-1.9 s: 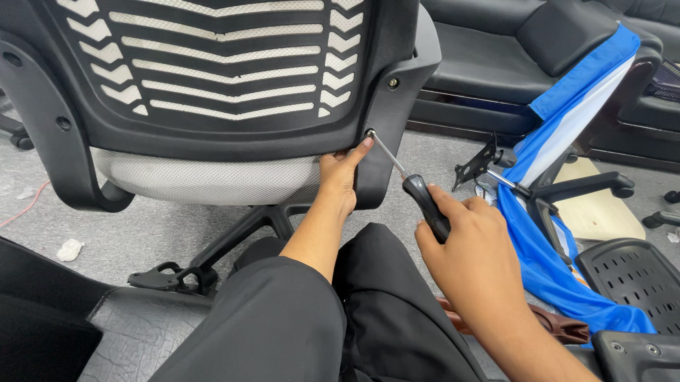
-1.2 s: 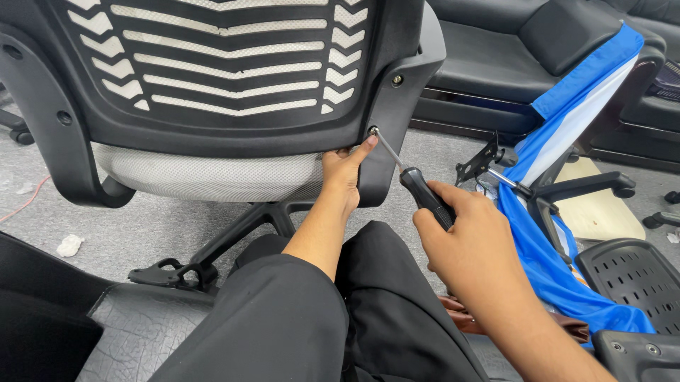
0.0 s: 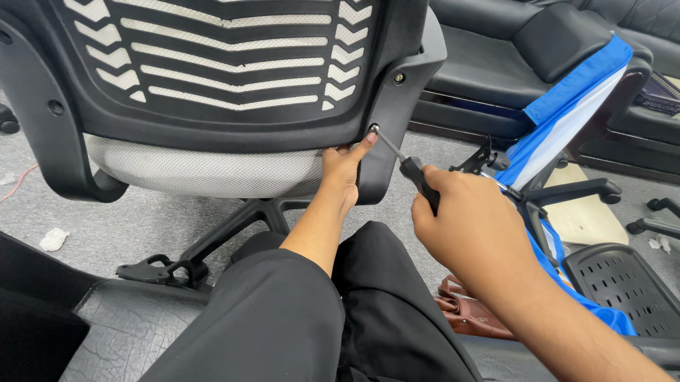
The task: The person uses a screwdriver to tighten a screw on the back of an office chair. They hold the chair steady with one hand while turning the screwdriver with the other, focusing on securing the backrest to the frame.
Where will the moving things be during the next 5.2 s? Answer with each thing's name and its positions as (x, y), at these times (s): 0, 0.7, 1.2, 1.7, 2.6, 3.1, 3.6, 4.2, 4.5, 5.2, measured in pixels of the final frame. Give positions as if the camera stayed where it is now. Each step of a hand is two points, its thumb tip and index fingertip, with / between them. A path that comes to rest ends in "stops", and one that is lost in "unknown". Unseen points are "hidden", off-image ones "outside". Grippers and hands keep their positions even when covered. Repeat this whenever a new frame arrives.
black-handled flathead screwdriver: (412, 170) (412, 171) (414, 176) (403, 199) (398, 196) (405, 188) stops
right hand: (423, 197)/(428, 190) (444, 219)/(417, 170) (428, 216)/(428, 174) (400, 221)/(398, 222) (392, 200)/(387, 211) (401, 214)/(409, 221) (402, 220)/(405, 218) (397, 206)/(391, 210) (392, 198)/(387, 210) (408, 222)/(418, 191)

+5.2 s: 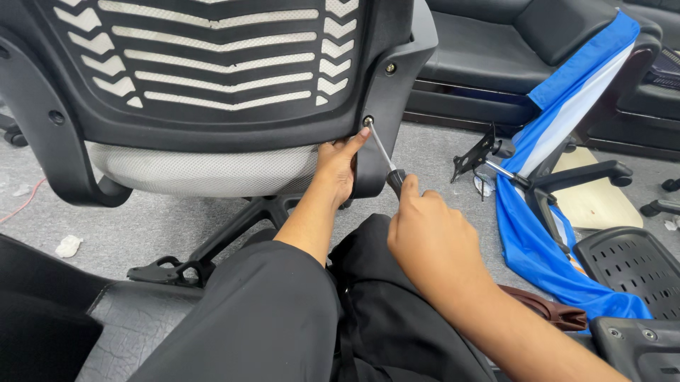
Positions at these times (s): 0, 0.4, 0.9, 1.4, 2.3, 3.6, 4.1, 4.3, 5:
black-handled flathead screwdriver: (398, 184) (410, 219) (391, 242) (374, 268) (385, 265) (385, 325) stops
black-handled screwdriver: hidden hidden hidden hidden (253, 253) (401, 173) (419, 178) stops
metal screw: (368, 121) (403, 120) (403, 120) (403, 120) (403, 120) (403, 120) (403, 120) (403, 120) (394, 114)
left hand: (368, 132)/(357, 123) (357, 160)/(353, 153) (250, 340)/(250, 332) (298, 374)/(299, 354) (272, 250)/(262, 255) (382, 106)/(410, 124) (373, 112)/(367, 127) (385, 110)/(382, 113) (390, 119)/(382, 115)
right hand: (406, 216)/(415, 185) (401, 253)/(408, 238) (419, 298)/(419, 269) (418, 332)/(406, 296) (427, 321)/(413, 298) (401, 195)/(394, 193) (435, 193)/(409, 199) (436, 188)/(411, 196) (433, 177)/(409, 190)

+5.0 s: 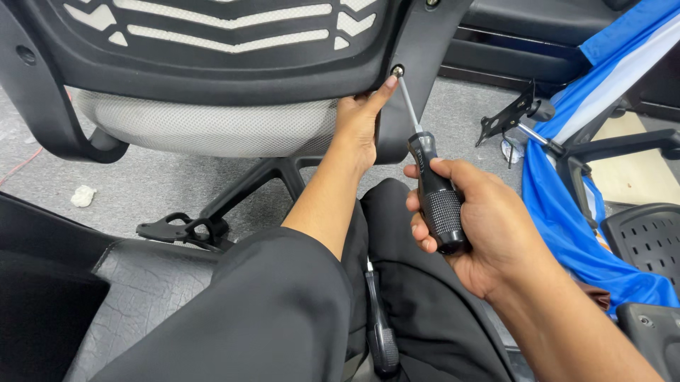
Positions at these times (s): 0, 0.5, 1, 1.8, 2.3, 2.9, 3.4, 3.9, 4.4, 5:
black-handled screwdriver: (425, 157) (416, 151) (436, 143) (409, 143) (406, 138) (410, 145) (409, 151) (412, 156) (418, 157) (400, 148)
metal screw: (397, 71) (382, 61) (382, 56) (373, 51) (373, 54) (376, 59) (381, 60) (384, 67) (382, 64) (375, 57)
right hand: (443, 160)/(410, 173) (429, 151)/(403, 167) (435, 148)/(430, 172) (419, 138)/(392, 147) (396, 138)/(395, 168) (410, 133)/(387, 147) (388, 140)/(390, 157) (392, 150)/(415, 145) (419, 153)/(403, 155) (405, 131)/(388, 163)

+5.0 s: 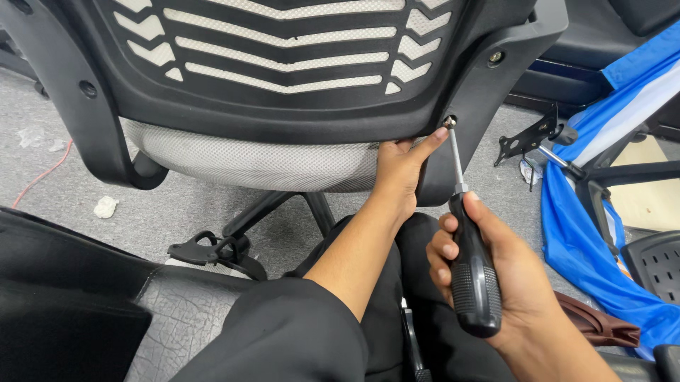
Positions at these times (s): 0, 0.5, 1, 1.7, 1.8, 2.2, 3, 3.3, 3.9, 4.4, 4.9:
black-handled screwdriver: (464, 210) (466, 206) (477, 214) (475, 205) (474, 199) (487, 209) (471, 212) (474, 213) (480, 217) (477, 210) (486, 211)
right hand: (470, 192)/(450, 226) (453, 191)/(446, 226) (467, 219)/(451, 236) (484, 205)/(472, 224) (479, 199)/(468, 220) (480, 216)/(480, 250) (490, 227)/(459, 230) (482, 216)/(457, 230) (470, 239)/(492, 247) (506, 227)/(480, 235) (481, 229)/(485, 247)

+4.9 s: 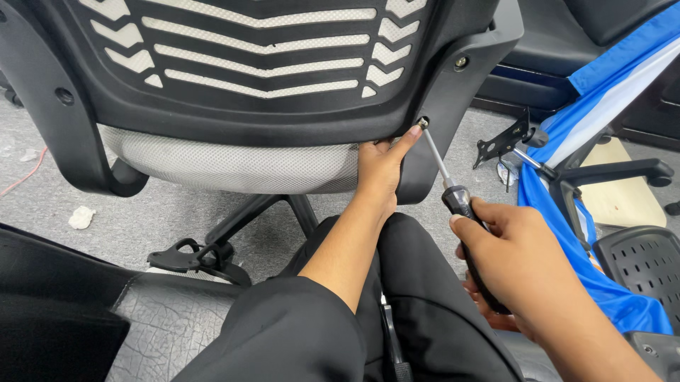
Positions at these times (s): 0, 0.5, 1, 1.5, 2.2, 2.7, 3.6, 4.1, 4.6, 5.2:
black-handled screwdriver: (459, 204) (453, 210) (434, 215) (455, 210) (447, 209) (447, 208) (459, 217) (465, 213) (463, 218) (466, 220)
metal screw: (423, 122) (426, 124) (424, 125) (422, 123) (423, 123) (424, 124) (431, 132) (433, 133) (432, 133) (438, 135)
left hand: (418, 131)/(411, 122) (419, 131)/(409, 123) (417, 130)/(406, 119) (416, 129)/(406, 120) (416, 130)/(406, 123) (415, 129)/(403, 120) (416, 134)/(404, 127) (417, 136)/(404, 130) (414, 136)/(406, 130) (414, 133)/(407, 139)
right hand: (455, 221)/(459, 238) (457, 239)/(445, 223) (439, 229)/(427, 236) (450, 224)/(444, 236) (463, 225)/(444, 238) (462, 216)/(426, 221) (470, 217)/(440, 224) (465, 216)/(454, 233) (466, 230)/(453, 240) (480, 226)/(464, 245)

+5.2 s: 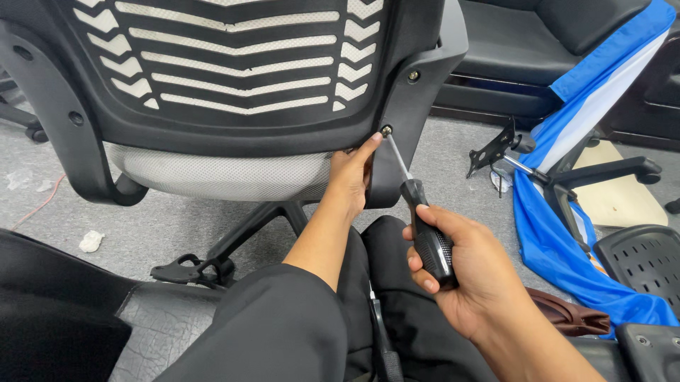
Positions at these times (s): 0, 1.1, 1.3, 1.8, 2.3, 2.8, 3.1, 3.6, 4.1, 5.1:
black-handled screwdriver: (416, 202) (415, 199) (417, 202) (424, 200) (413, 199) (421, 198) (415, 202) (419, 198) (422, 199) (429, 192)
right hand: (428, 206)/(417, 224) (410, 216)/(408, 216) (411, 223)/(426, 193) (435, 208)/(420, 212) (412, 226)/(423, 194) (437, 211)/(418, 230) (419, 214)/(410, 207) (418, 221)/(429, 185) (428, 219)/(425, 200) (432, 224)/(440, 186)

